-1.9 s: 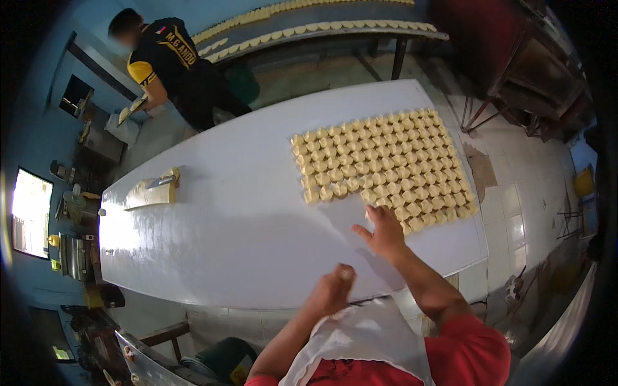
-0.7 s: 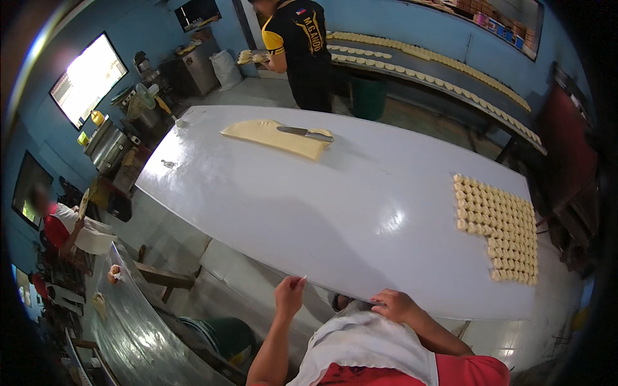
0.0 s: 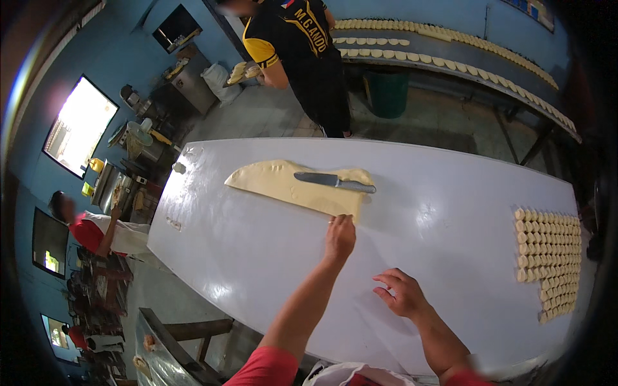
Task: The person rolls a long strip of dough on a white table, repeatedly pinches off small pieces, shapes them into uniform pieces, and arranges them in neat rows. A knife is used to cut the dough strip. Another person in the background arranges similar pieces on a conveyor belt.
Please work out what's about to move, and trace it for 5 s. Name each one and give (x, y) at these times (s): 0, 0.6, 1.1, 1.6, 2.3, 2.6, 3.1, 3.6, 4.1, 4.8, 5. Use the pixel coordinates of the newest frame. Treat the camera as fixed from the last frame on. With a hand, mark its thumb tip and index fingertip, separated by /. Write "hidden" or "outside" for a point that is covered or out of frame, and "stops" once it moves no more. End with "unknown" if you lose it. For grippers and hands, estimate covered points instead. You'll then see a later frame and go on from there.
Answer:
metal kitchen knife: (335, 181) (336, 181) (267, 173) (254, 175) (283, 181) (326, 193) (401, 226) (336, 166) (334, 154) stops
long dough strip: hidden hidden hidden hidden hidden hidden (290, 194) (295, 197) (289, 195) (342, 347) (370, 324)
left hand: (350, 222)/(352, 215) (292, 260)/(295, 259) (238, 197)/(238, 197) (254, 181)/(245, 178) (280, 195)/(279, 176) (328, 210)/(329, 189) (388, 249)/(396, 227) (247, 190)/(238, 185) (253, 183)/(251, 179) (287, 256)/(283, 244) (295, 237)/(291, 224)
right hand: (376, 290)/(376, 279) (356, 198)/(369, 178) (293, 195)/(297, 182) (266, 180)/(272, 175) (299, 189)/(305, 184) (345, 203)/(351, 198) (421, 240)/(428, 234) (360, 185)/(379, 177) (343, 214)/(359, 212) (466, 343)/(473, 331) (468, 335)/(475, 332)

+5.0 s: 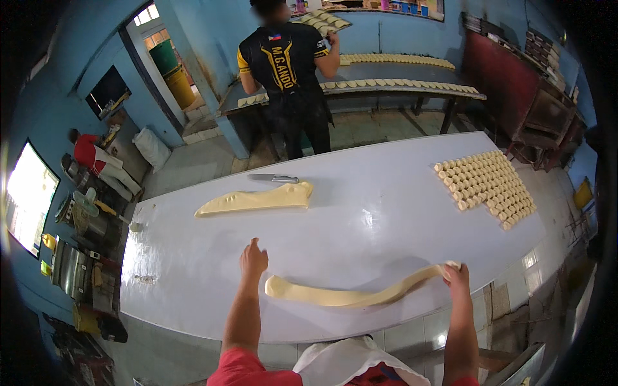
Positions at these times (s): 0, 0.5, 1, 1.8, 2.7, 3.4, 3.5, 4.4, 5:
metal kitchen knife: (274, 178) (276, 184) (283, 221) stops
long dough strip: (359, 299) (360, 321) (359, 321) (375, 295) (425, 268) (424, 271) (428, 275) (437, 282) (468, 273)
left hand: (264, 250)/(257, 241) (280, 190)/(284, 183) (291, 225)/(291, 219) (380, 306)/(370, 284) (430, 241)/(418, 227) (460, 241)/(450, 227) (466, 268)/(458, 253) (434, 285)/(425, 268) (496, 269)/(490, 253)
right hand: (447, 264)/(452, 262) (452, 296)/(459, 295) (453, 291)/(454, 295) (428, 289)/(433, 276) (467, 238)/(476, 219) (480, 241)/(486, 225) (482, 255)/(487, 238) (492, 262)/(500, 243) (508, 260)/(507, 248)

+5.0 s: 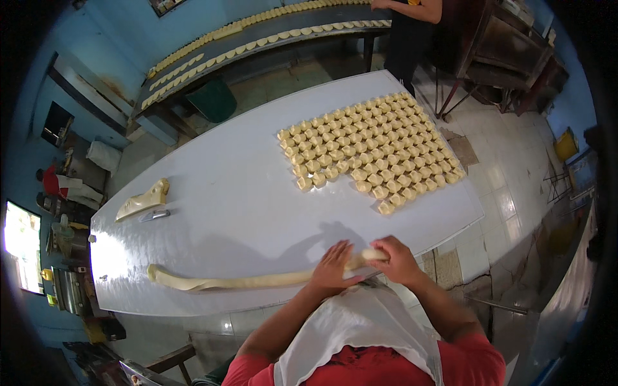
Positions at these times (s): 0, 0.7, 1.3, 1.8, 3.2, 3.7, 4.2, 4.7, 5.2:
long dough strip: (266, 281) (250, 282) (251, 281) (249, 281) (224, 281) (214, 286) (225, 286) (237, 284) (234, 284)
small dough piece: hidden hidden hidden hidden hidden hidden hidden (350, 241) (376, 211)
left hand: (355, 268)/(347, 245) (355, 245)/(348, 237) (353, 255)/(349, 248) (353, 268)/(349, 264) (302, 306)/(280, 276) (310, 295)/(274, 255) (338, 273)/(334, 256) (343, 264)/(342, 256) (339, 276)/(340, 270)
right hand: (370, 262)/(372, 243) (342, 239)/(350, 240) (366, 213)/(370, 200) (370, 209)/(366, 199) (335, 237)/(347, 210) (335, 266)/(338, 257) (322, 267)/(328, 259) (346, 236)/(355, 239) (374, 219)/(374, 210)

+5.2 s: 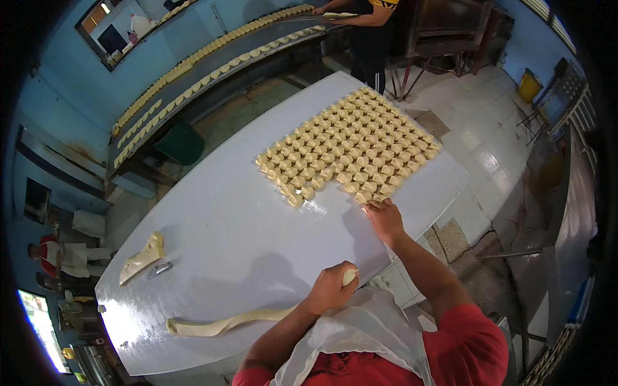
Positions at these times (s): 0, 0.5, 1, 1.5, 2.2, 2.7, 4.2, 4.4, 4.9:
long dough strip: (259, 315) (255, 318) (247, 319) (251, 310) (247, 318) (251, 317) (255, 329) (255, 325) (241, 322)
small dough piece: hidden hidden hidden hidden hidden (325, 231) (346, 221) (345, 209) (348, 209)
left hand: (356, 277)/(355, 271) (354, 258)/(328, 229) (333, 255)/(325, 245) (359, 263)/(359, 253) (334, 262)/(323, 254) (335, 260)/(332, 251) (351, 275)/(348, 267) (340, 270)/(337, 265) (338, 267)/(322, 243)
right hand: (370, 215)/(367, 206) (355, 221)/(357, 204) (315, 247)/(323, 243) (333, 199)/(337, 185) (321, 249)/(318, 237) (321, 229)/(331, 224) (345, 220)/(351, 214) (348, 213)/(350, 207) (330, 261)/(329, 251)

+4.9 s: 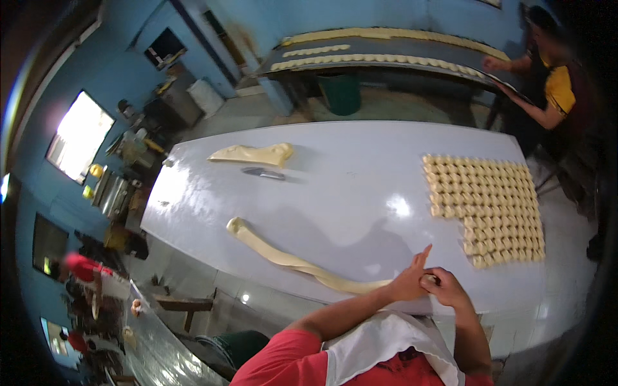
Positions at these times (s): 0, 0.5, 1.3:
long dough strip: (314, 271) (326, 273) (330, 281)
left hand: (430, 286)/(434, 259) (420, 276)/(418, 269) (425, 294)/(429, 270)
right hand: (427, 277)/(430, 269) (422, 262)/(427, 265) (458, 264)/(465, 254)

